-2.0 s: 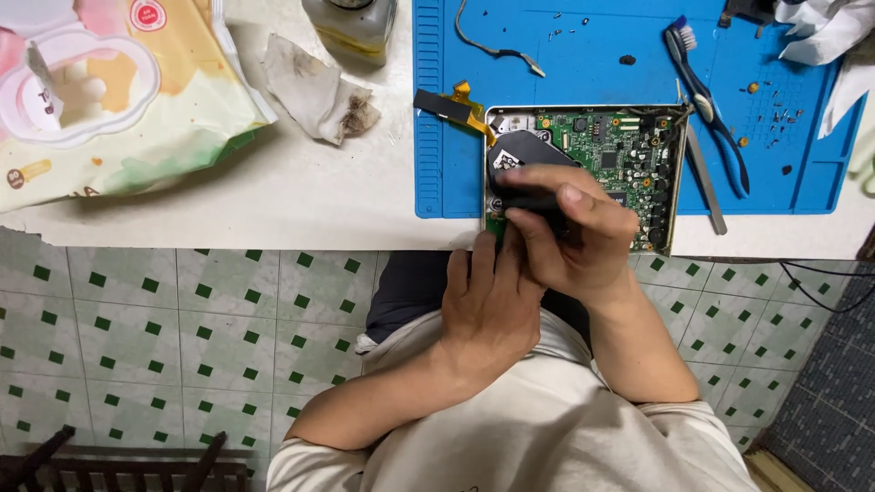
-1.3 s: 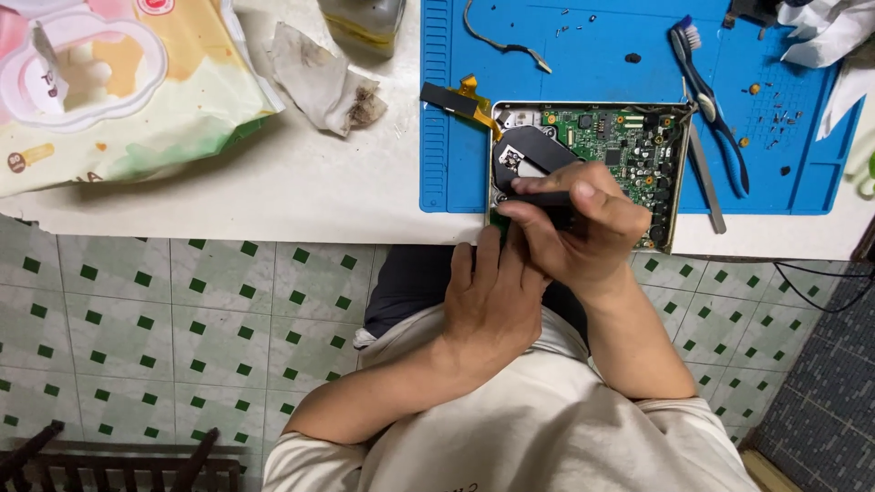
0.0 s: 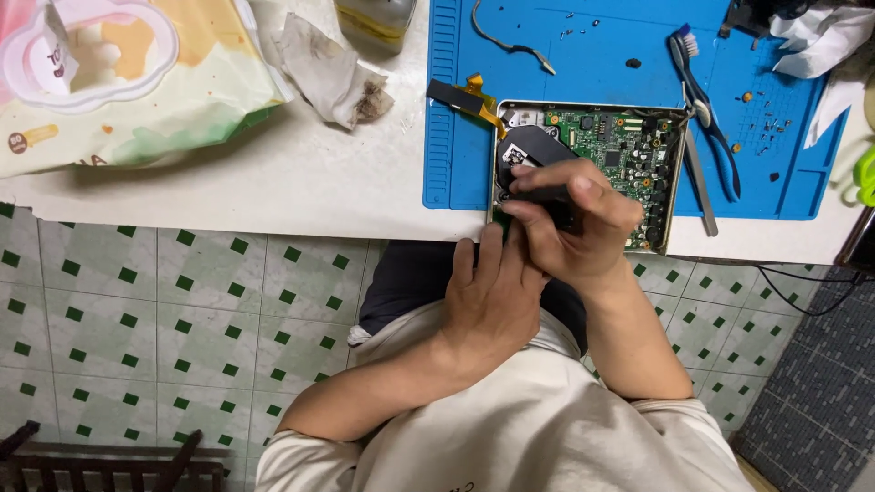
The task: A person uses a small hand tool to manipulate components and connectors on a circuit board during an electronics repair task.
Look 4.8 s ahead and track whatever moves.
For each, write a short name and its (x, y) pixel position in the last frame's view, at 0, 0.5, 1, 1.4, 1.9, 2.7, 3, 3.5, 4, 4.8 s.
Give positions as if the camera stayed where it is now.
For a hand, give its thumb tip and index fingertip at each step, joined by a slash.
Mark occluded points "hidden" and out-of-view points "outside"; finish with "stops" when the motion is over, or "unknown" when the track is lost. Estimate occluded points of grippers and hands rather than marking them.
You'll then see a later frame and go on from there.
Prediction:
black precision screwdriver: (544, 194) (543, 192) (542, 196) (545, 192) (548, 190) (548, 188) (553, 191) (560, 186) (718, 200) (695, 261)
left hand: (546, 266)/(533, 254) (547, 266)/(533, 247) (545, 268)/(533, 249) (546, 266)/(534, 250) (550, 263)/(532, 244) (552, 265)/(533, 245) (555, 262)/(535, 237) (554, 267)/(534, 244) (539, 281)/(541, 236) (532, 199)/(489, 180)
right hand: (512, 205)/(578, 183) (518, 204)/(578, 181) (517, 202)/(573, 185) (516, 199)/(577, 176) (526, 200)/(583, 181) (515, 201)/(585, 182) (528, 192)/(592, 187) (529, 195)/(602, 180) (695, 198)/(796, 190) (684, 257)/(761, 243)

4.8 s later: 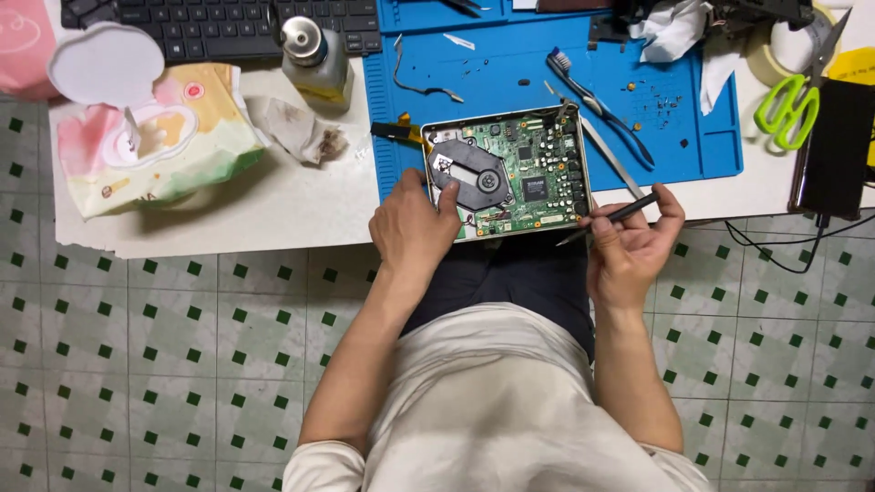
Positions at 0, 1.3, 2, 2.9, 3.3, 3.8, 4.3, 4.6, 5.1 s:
black precision screwdriver: (611, 217) (620, 217) (619, 214) (775, 95) (773, 75) stops
open disc player chassis with green circuit board: (506, 174) (512, 183) (511, 179) (483, 196) (477, 202) stops
left hand: (456, 189)/(424, 184) (444, 199)/(433, 182) (439, 194)/(430, 180) (431, 194)/(419, 183) stops
right hand: (598, 215)/(661, 190) (607, 223)/(659, 188) (604, 219)/(657, 188) (758, 89)/(835, 78) (755, 74)/(828, 57) (751, 76)/(825, 57) (748, 74)/(817, 58) (751, 73)/(817, 56) (755, 76)/(825, 58)

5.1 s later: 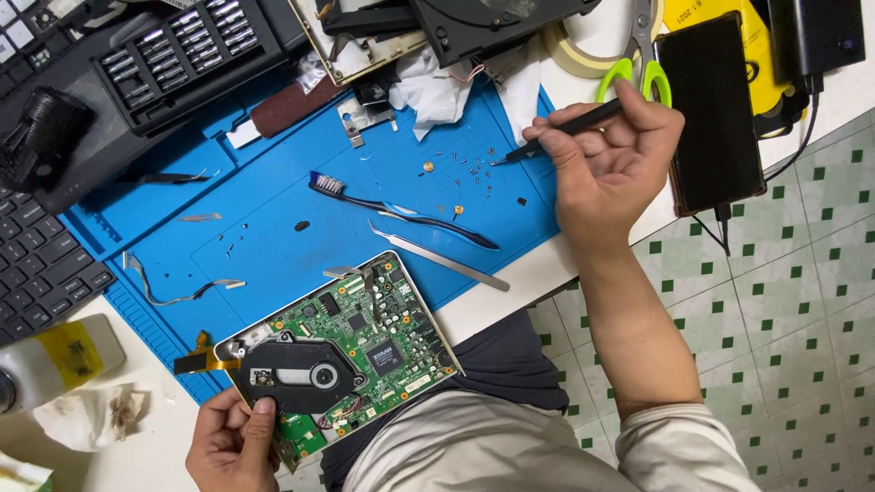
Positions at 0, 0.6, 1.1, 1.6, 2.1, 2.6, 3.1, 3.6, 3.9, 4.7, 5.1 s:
black precision screwdriver: (566, 130) (576, 136) (428, 340) (392, 369) (388, 367) (388, 366) (391, 363) (392, 370) (387, 381) (366, 410) (370, 397)
right hand: (547, 132)/(615, 96) (560, 130)/(638, 103) (426, 328)/(451, 329) (395, 364)/(414, 353) (387, 364)/(416, 344) (382, 367)/(416, 343) (384, 364)/(418, 341) (385, 368)/(415, 351) (382, 379)/(410, 367) (367, 401)/(381, 412) (370, 390)/(384, 392)

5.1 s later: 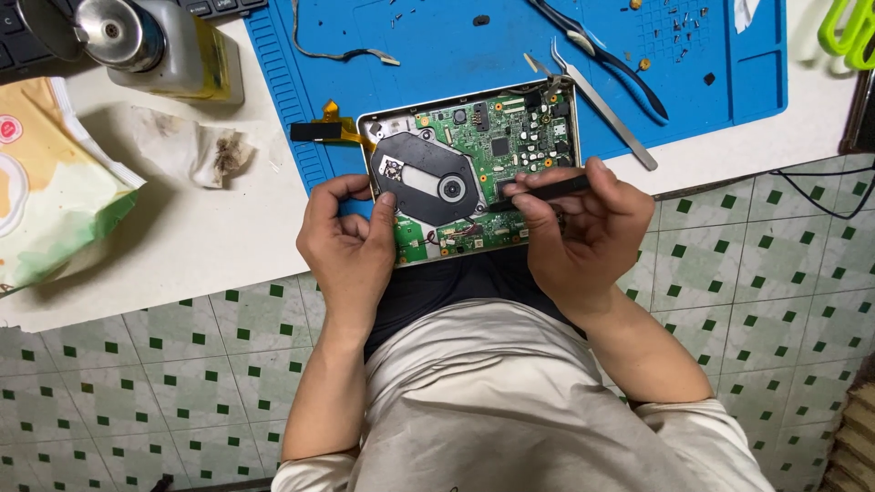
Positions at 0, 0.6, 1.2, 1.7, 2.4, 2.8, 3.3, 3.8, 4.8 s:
black precision screwdriver: (544, 193) (542, 190) (542, 195) (541, 199) (541, 206) (575, 192) (596, 175) (620, 200) (601, 231)
open disc player chassis with green circuit board: (472, 172) (471, 171) (472, 171) (472, 171) (472, 171) (472, 171) (481, 168) (484, 167) (494, 175)
left hand: (384, 194)/(367, 185) (384, 194)/(367, 185) (383, 194)/(367, 185) (382, 197)/(363, 180) (383, 198)/(364, 179) (452, 221)/(439, 186) (503, 206)/(507, 195) (499, 210)/(513, 205) (507, 209)/(514, 218)
right hand: (525, 198)/(591, 172) (528, 196)/(593, 169) (526, 200)/(588, 179) (516, 199)/(587, 171) (514, 207)/(580, 187) (554, 197)/(645, 166) (588, 179)/(674, 142) (591, 204)/(727, 178) (568, 226)/(700, 222)

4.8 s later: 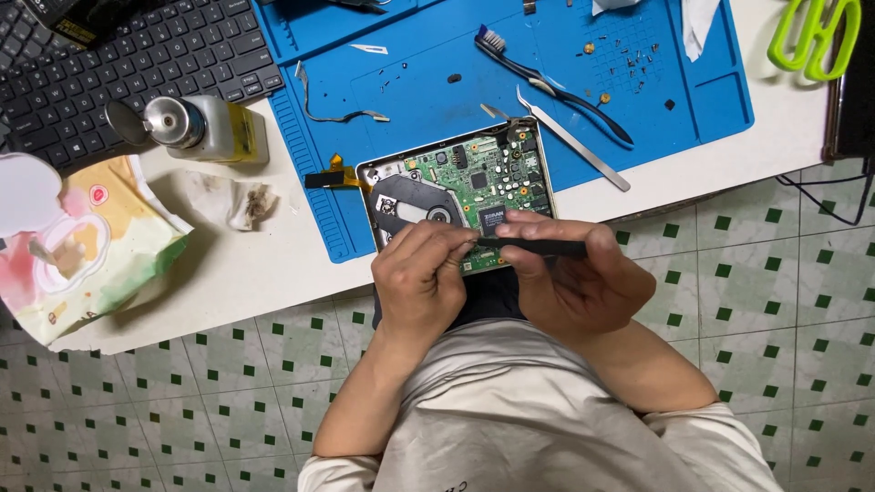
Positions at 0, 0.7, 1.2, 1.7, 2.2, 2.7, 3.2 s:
black precision screwdriver: (536, 246) (522, 236) (517, 230) (503, 232) (499, 236) (498, 221) (493, 217)
open disc player chassis with green circuit board: (457, 205) (455, 201) (451, 199) (449, 199) (449, 201) (447, 184) (447, 181)
left hand: (470, 232)/(477, 240) (463, 232)/(474, 230) (457, 236)/(464, 220) (427, 259)/(447, 239) (466, 274)/(446, 236) (459, 255)/(448, 223) (457, 252)/(447, 222)
right hand: (518, 244)/(605, 232) (510, 242)/(575, 214) (508, 237)/(565, 212) (494, 240)/(529, 214) (490, 242)/(520, 223) (495, 228)/(521, 205) (487, 227)/(512, 203)

